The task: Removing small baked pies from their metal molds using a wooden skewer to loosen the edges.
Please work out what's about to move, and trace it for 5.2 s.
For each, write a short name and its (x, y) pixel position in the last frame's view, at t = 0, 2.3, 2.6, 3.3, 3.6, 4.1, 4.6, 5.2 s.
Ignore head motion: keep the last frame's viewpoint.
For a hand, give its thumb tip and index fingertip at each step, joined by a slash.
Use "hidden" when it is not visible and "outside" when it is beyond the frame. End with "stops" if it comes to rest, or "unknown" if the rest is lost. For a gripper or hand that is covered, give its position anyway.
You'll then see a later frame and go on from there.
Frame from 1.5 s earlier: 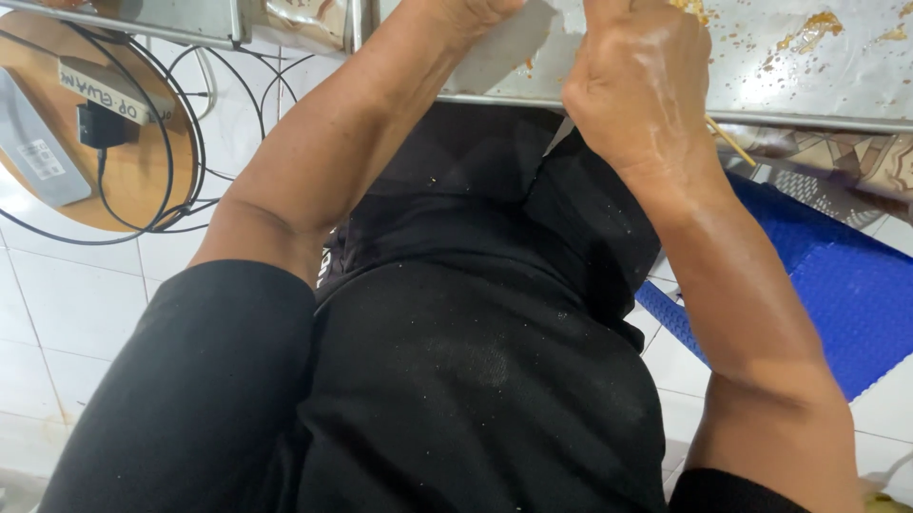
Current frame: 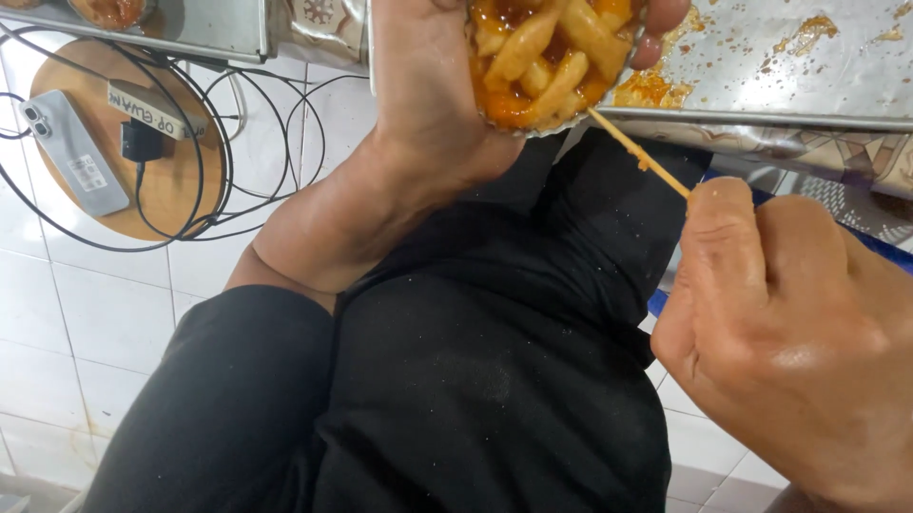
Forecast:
small lattice pie in fluted metal mold: (549, 57) hidden (543, 72) (544, 67) (554, 81) (537, 110) (488, 67) (528, 101)
wooden skewer: (659, 170) (611, 168) (614, 168) (623, 112) (603, 105) (615, 153) (644, 161) (626, 164)
right hand: (757, 237)/(739, 221) (694, 216)/(674, 198) (707, 229)/(689, 212) (699, 162)/(676, 142) (655, 151)/(648, 152) (683, 192)/(670, 182) (722, 218)/(717, 212) (722, 235)/(705, 202)

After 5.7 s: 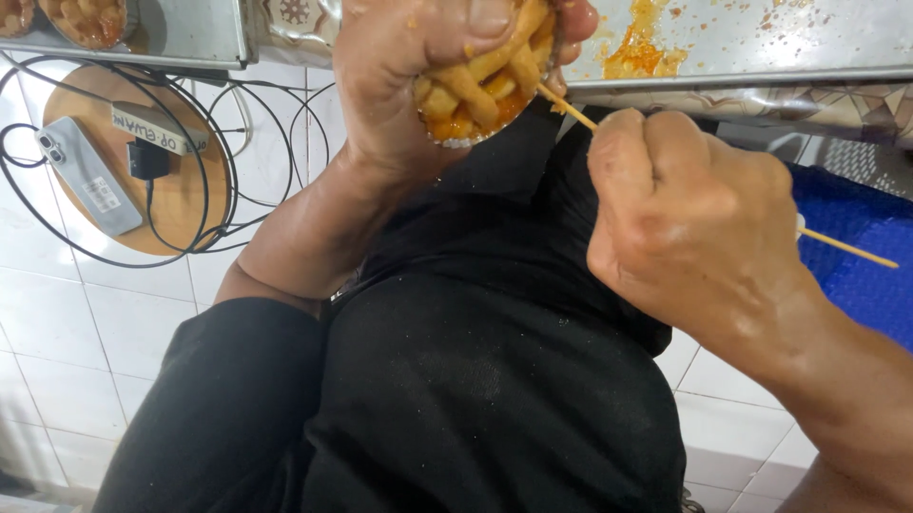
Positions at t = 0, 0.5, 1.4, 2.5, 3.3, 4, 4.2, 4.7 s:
small lattice pie in fluted metal mold: (485, 78) (479, 49) (479, 54) (505, 92) (519, 104) (511, 80) (511, 83) (540, 110)
wooden skewer: (576, 114) (574, 69) (634, 124) (613, 114) (672, 132) (656, 142) (654, 145) (637, 144)
left hand: (497, 28)/(560, 11) outside/(585, 16) outside (525, 44)/(568, 32) (565, 56)/(584, 54) (498, 4)/(484, 34) (514, 10)/(543, 16) (559, 68)/(621, 47)
right hand: (647, 164)/(629, 137) (637, 118)/(632, 107) (720, 173)/(716, 159) (698, 180)/(683, 136) (757, 197)/(742, 244) (750, 200)/(742, 195) (748, 212)/(741, 195) (732, 211)/(723, 195)

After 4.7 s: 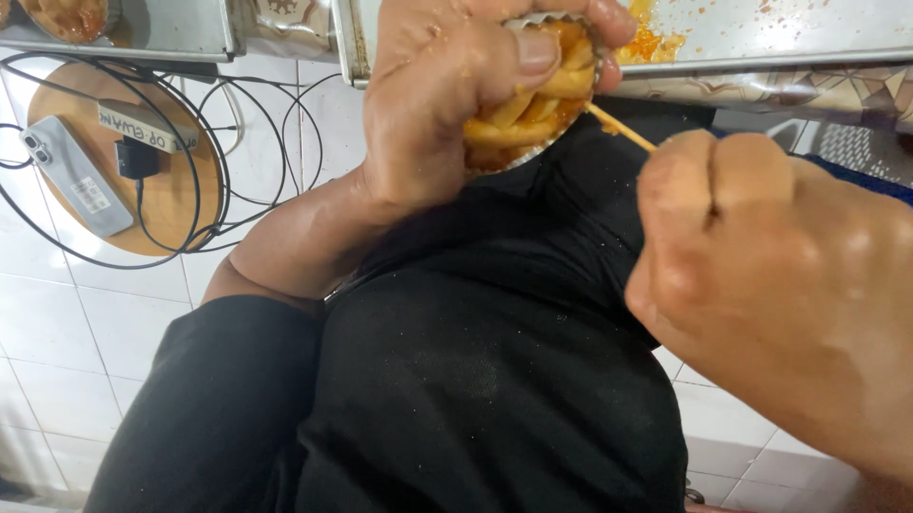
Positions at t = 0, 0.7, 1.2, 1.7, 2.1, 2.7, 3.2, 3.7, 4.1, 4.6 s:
small lattice pie in fluted metal mold: (531, 100) (504, 72) (530, 90) (538, 97) (549, 99) (518, 82) (535, 91) (520, 89) (543, 106) (512, 95)
wooden skewer: (631, 134) (718, 155) (664, 138) (656, 140) (643, 124) (651, 157) (644, 153) (596, 124) (607, 152) (661, 168)
left hand: (548, 55)/(612, 34) (515, 36)/(593, 20) (536, 40)/(606, 33) (546, 59)/(624, 47) (554, 83)/(634, 58) (508, 28)/(513, 18) (539, 46)/(600, 33) (509, 49)/(584, 18) (576, 73)/(621, 64) (520, 35)/(590, 37)
right hand: (727, 201)/(718, 184) (751, 213)/(757, 263) (762, 202)/(752, 196) (730, 196)/(740, 184) (714, 172)/(718, 221) (739, 210)/(737, 209) (730, 218)/(728, 199) (669, 179)/(654, 167) (682, 191)/(674, 266) (768, 234)/(746, 233)

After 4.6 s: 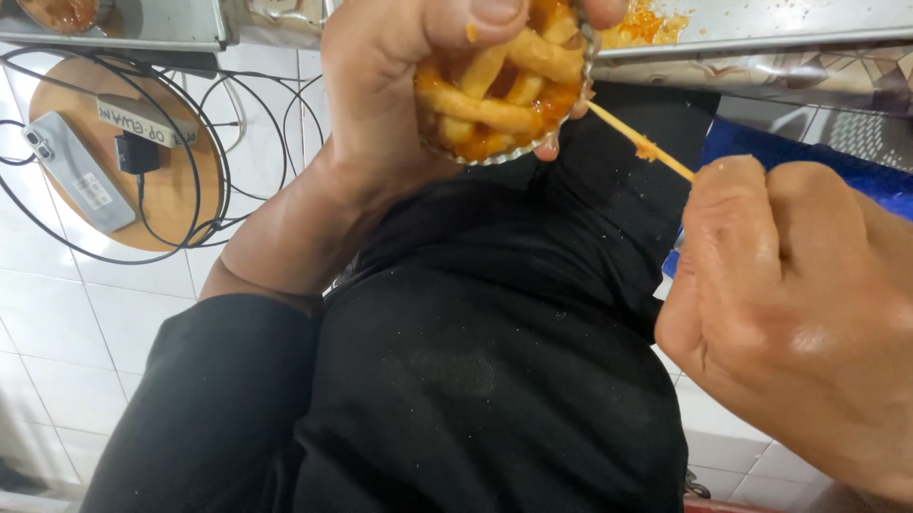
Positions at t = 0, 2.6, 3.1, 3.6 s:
small lattice pie in fluted metal mold: (505, 80) (567, 92) (567, 99) (553, 87)
wooden skewer: (660, 155) hidden (629, 138) (673, 174)
left hand: (510, 16)/(585, 19) (569, 41)/(584, 37) (582, 80)/(639, 60) (560, 33)/(625, 55)

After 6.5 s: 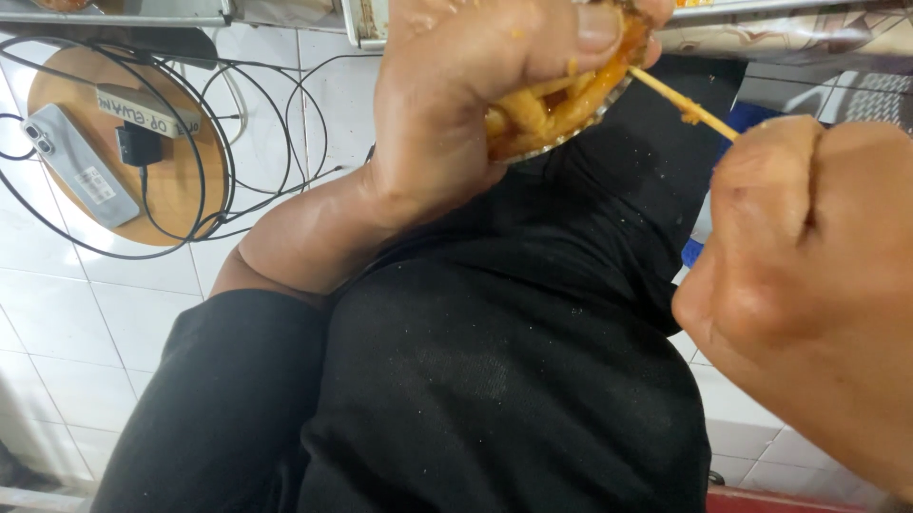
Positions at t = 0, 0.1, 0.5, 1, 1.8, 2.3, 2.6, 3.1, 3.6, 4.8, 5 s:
small lattice pie in fluted metal mold: (564, 88) (581, 106) (584, 85) (544, 61) (555, 69) (540, 65) (546, 50) (603, 36) (617, 52) (631, 57) (582, 14)
wooden skewer: hidden (677, 118) (694, 109) (701, 113) (668, 88) (666, 111) (689, 126) (711, 127) (664, 99) (647, 123) (698, 143)
left hand: (604, 36)/outside (628, 72)/(672, 52) (610, 44)/(696, 38) (559, 7)/(638, 6) (562, 18)/(651, 8) (506, 27)/(576, 11) outside outside (629, 19)/outside (636, 16)/outside outside

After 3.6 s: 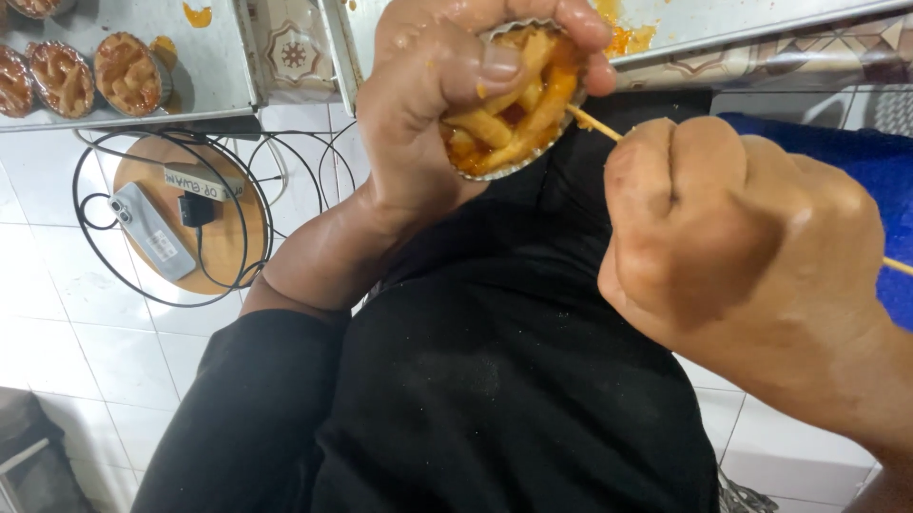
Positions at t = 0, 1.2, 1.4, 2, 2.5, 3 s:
small lattice pie in fluted metal mold: (514, 103) (528, 105) (488, 78) (499, 85) (487, 73) (493, 82)
wooden skewer: (602, 128) (592, 150) (634, 163) (606, 164) (618, 156) (590, 159)
left hand: (511, 80)/(586, 32) (518, 77)/(598, 46) (453, 36)/(554, 32) (473, 52)/(570, 19) (452, 25)/(502, 33) (467, 40)/(557, 27)
right hand: (710, 202)/(686, 218) (669, 200)/(656, 188) (733, 214)/(726, 225) (693, 225)/(703, 211) (694, 198)/(713, 226) (675, 224)/(682, 196)

